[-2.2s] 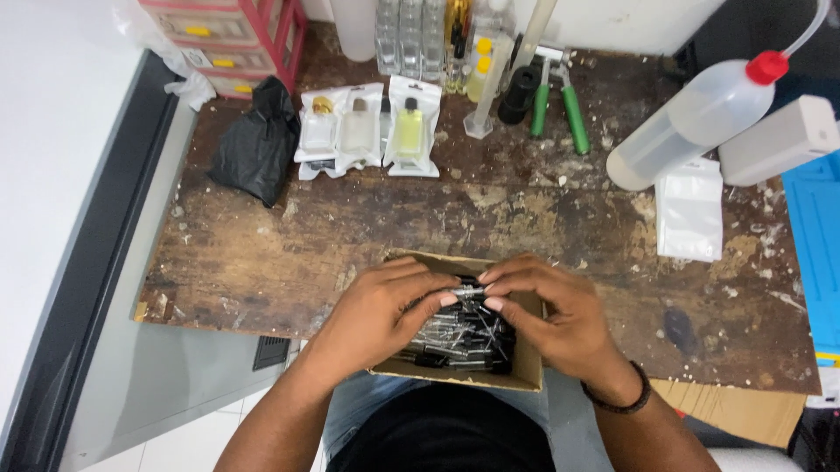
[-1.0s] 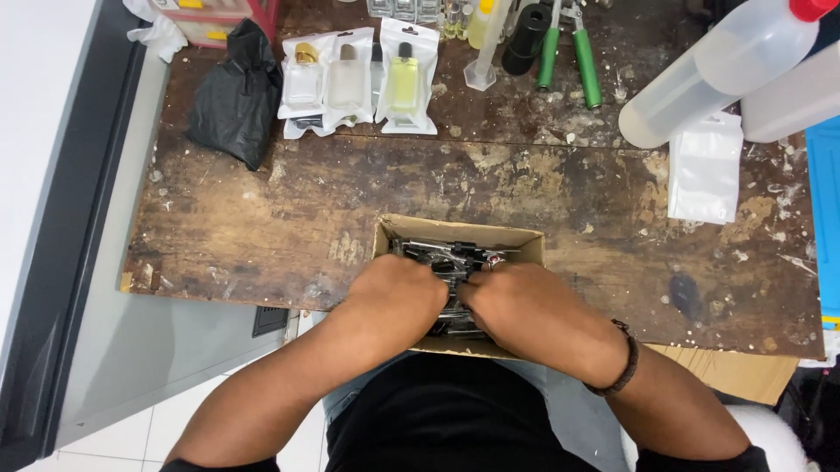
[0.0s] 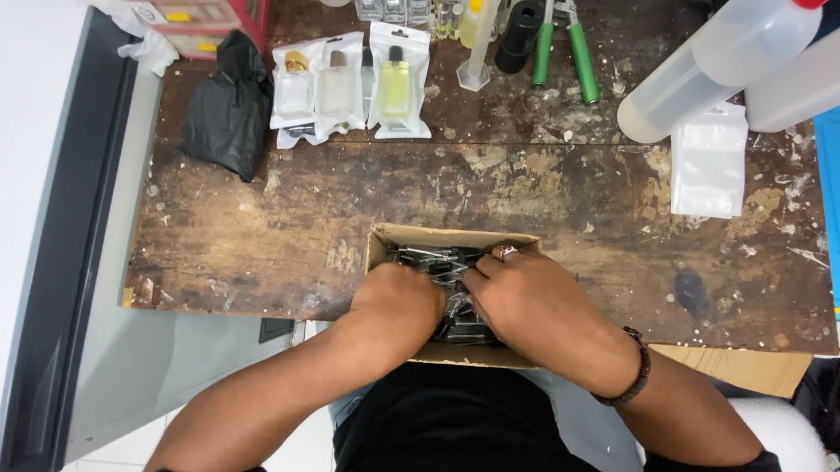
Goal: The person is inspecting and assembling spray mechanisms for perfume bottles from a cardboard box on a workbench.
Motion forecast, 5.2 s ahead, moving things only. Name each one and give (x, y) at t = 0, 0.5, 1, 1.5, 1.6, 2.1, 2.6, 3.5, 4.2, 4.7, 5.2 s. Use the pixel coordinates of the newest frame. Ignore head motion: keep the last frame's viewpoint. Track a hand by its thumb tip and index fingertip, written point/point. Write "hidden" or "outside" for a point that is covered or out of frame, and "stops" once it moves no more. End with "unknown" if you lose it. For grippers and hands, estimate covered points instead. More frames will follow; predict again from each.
small glass spray vial with black cap: hidden (458, 290) (476, 280) (464, 282) (471, 283) (458, 276) hidden hidden hidden hidden hidden
small glass spray vial with black cap: hidden hidden hidden hidden hidden hidden hidden hidden (477, 304) (470, 296) (454, 284)
left hand: (415, 300)/(415, 314) (444, 305)/(437, 292) (484, 295)/(472, 273) (462, 301)/(460, 272) (464, 303)/(460, 274) (446, 279)/(451, 270) (424, 269)/(447, 262) (404, 322)/(417, 326) (467, 315)/(457, 303) (454, 309)/(462, 282) (433, 286)/(438, 277)
right hand: (471, 287)/(485, 295) (499, 267)/(488, 261) (490, 284)/(485, 256) (486, 301)/(482, 282) (487, 309)/(489, 252) (495, 284)/(483, 277) (464, 275)/(466, 269) (469, 354)/(486, 342) (476, 317)/(476, 302) (488, 305)/(483, 278) (486, 298)/(472, 286)

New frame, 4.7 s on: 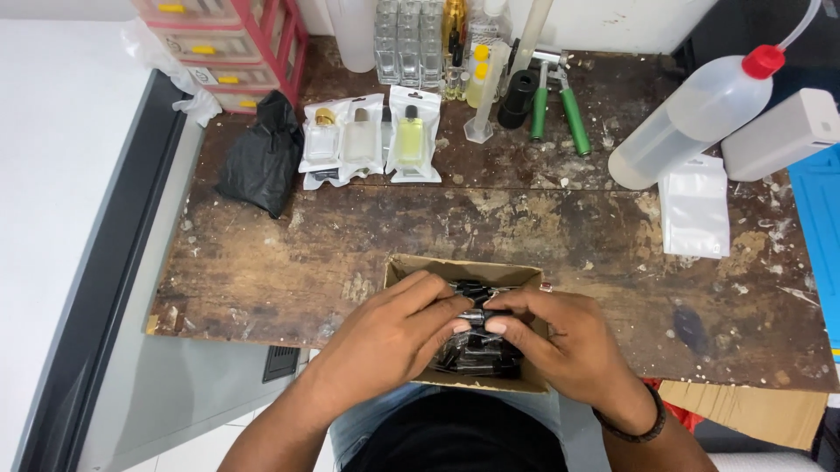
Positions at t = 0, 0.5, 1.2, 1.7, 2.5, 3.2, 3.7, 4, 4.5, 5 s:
small glass spray vial with black cap: (476, 316) (461, 308) hidden hidden hidden hidden hidden hidden hidden hidden
small glass spray vial with black cap: hidden hidden hidden hidden hidden hidden hidden (464, 302) (474, 294) (483, 297)
left hand: (463, 325)/(469, 301) (442, 310)/(447, 302) (410, 269)/(444, 256) (417, 259)/(445, 252) (419, 264)/(446, 257) (434, 277)/(456, 273) (437, 278)/(455, 274) (461, 317)/(468, 285) (465, 311)/(464, 284) (474, 313)/(473, 284)
right hand: (494, 325)/(488, 302) (491, 322)/(478, 311) (404, 352)/(412, 357) (397, 346)/(417, 351) (477, 323)/(498, 337) (468, 329)/(498, 347) (466, 348)/(487, 352) (475, 315)/(460, 298) (478, 303)/(472, 282) (502, 315)/(505, 276)

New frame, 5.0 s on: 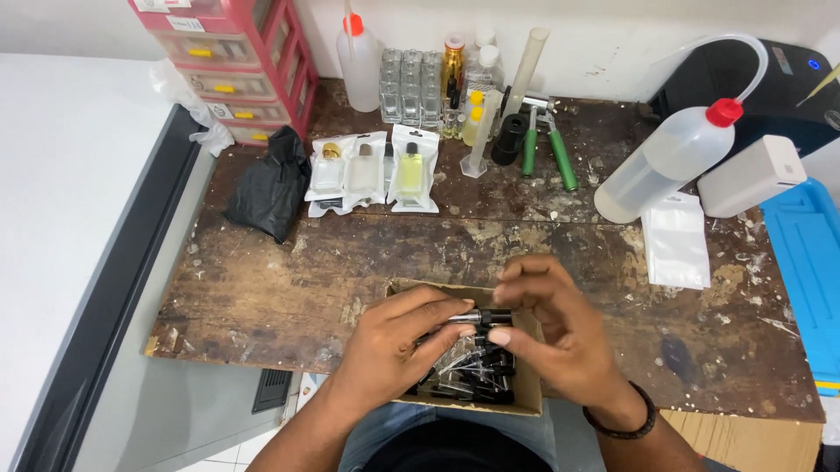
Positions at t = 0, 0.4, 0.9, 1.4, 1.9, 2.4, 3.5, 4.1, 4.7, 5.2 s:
small glass spray vial with black cap: (478, 317) (478, 314) (473, 319) (459, 311) hidden hidden hidden hidden hidden hidden
small glass spray vial with black cap: hidden hidden hidden hidden hidden (449, 354) (466, 321) (456, 319) hidden hidden
left hand: (470, 332)/(469, 305) (467, 332)/(467, 303) (466, 326)/(469, 309) (430, 337)/(444, 313) (424, 307)/(450, 300) (438, 308)/(446, 305) (459, 334)/(456, 308) (452, 314)/(454, 316) (420, 339)/(428, 343) (402, 310)/(419, 305)
right hand: (496, 335)/(498, 298) (494, 336)/(494, 281) (488, 324)/(484, 303) (468, 347)/(470, 335) (428, 374)/(443, 387) (436, 366)/(432, 354) (479, 340)/(484, 305) (475, 331)/(476, 316) (475, 346)/(466, 349) (444, 332)/(448, 339)

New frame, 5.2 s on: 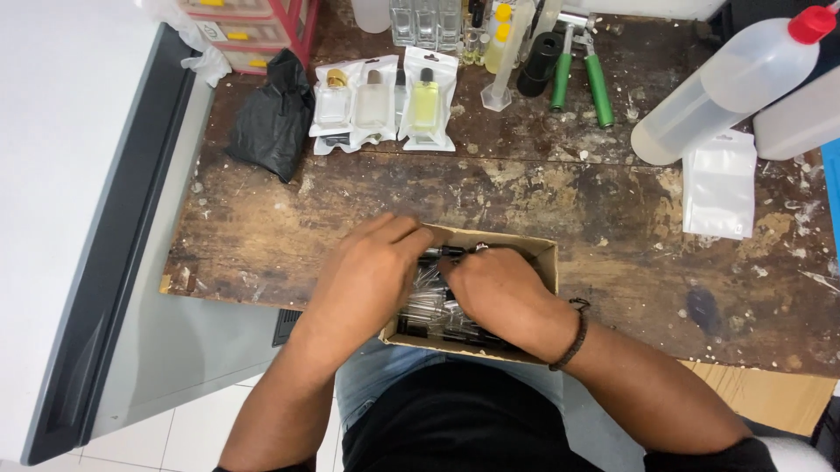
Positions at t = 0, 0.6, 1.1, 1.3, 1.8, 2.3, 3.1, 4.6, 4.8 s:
left hand: (416, 253)/(435, 249) (438, 269)/(445, 268) (439, 278)/(436, 279) (426, 278)/(427, 287) (427, 276)/(431, 288) (536, 261)/(550, 126) (438, 274)/(446, 275) (404, 282)/(419, 296) (409, 275)/(418, 291)
right hand: (460, 278)/(464, 284) (525, 257)/(517, 244) (536, 281)/(518, 264) (544, 281)/(526, 264) (566, 253)/(563, 220) (739, 212)/(658, 83) (488, 313)/(489, 316) (509, 296)/(499, 287) (547, 290)/(534, 274)

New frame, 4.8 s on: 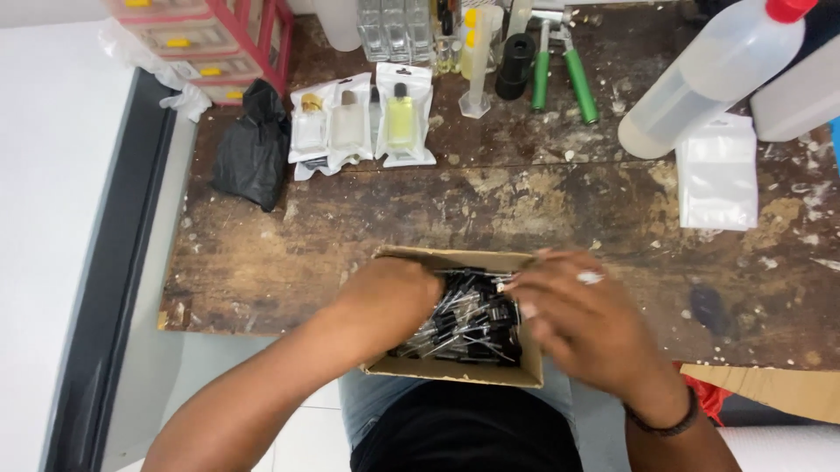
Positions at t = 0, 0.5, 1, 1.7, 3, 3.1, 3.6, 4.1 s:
small glass spray vial with black cap: hidden hidden hidden (486, 298) (468, 280) (469, 280) (457, 294) hidden
left hand: (391, 300)/(401, 316) (441, 322)/(455, 326) (469, 311)/(460, 323) (457, 318)/(479, 286) (436, 302)/(443, 273) (429, 297)/(436, 270) (435, 305)/(445, 287) (445, 312)/(460, 302)
right hand: (523, 313)/(509, 297) (591, 301)/(578, 291) (567, 316)/(552, 303) (500, 320)/(492, 294) (494, 292)/(490, 269) (502, 292)/(501, 271) (467, 303)/(463, 257) (488, 304)/(484, 277)

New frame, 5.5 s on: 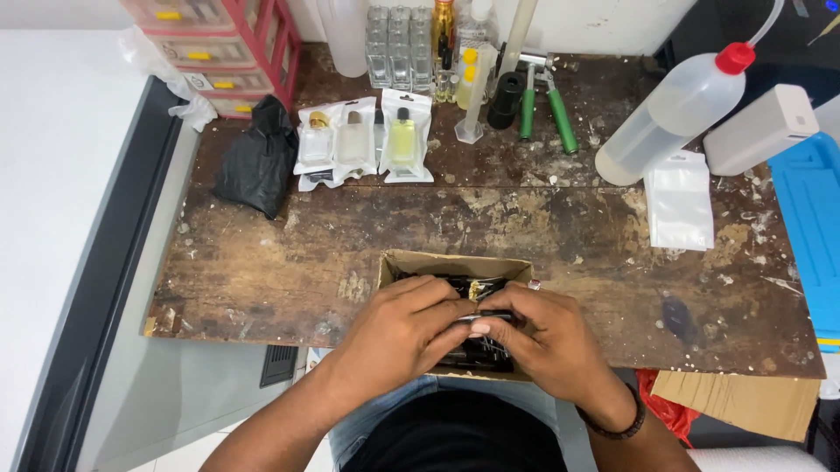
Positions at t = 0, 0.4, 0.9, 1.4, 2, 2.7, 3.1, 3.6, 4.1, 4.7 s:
small glass spray vial with black cap: (480, 316) (465, 311) (466, 294) (458, 291) hidden hidden hidden hidden hidden hidden
left hand: (476, 328)/(475, 305) (464, 328)/(461, 303) (441, 289)/(445, 291) (451, 295)/(453, 279) (423, 312)/(431, 310) (413, 306)/(425, 304) (427, 295)/(426, 312) (426, 289)/(424, 306) (430, 291)/(427, 301) (435, 293)/(433, 296)
right hand: (475, 324)/(476, 315) (478, 317)/(473, 301) (489, 305)/(489, 287) (478, 303)/(475, 281) (494, 283)/(491, 264) (532, 313)/(666, 271) (507, 302)/(490, 296) (495, 300)/(482, 298) stops

